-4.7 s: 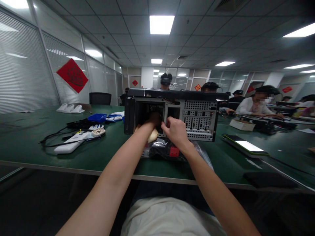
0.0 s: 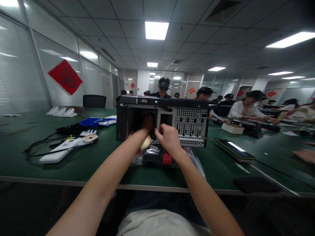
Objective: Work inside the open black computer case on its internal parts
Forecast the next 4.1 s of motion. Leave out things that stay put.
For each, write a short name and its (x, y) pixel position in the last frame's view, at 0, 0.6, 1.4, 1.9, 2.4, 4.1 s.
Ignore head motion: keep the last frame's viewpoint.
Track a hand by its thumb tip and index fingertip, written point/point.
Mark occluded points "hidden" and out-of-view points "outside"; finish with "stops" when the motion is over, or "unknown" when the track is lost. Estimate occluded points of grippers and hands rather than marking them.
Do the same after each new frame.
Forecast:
right hand: (156, 128)/(159, 133) (156, 128)/(159, 133) (156, 129)/(159, 133) (156, 129)/(159, 133) (162, 132)/(163, 138) (156, 138)/(160, 145)

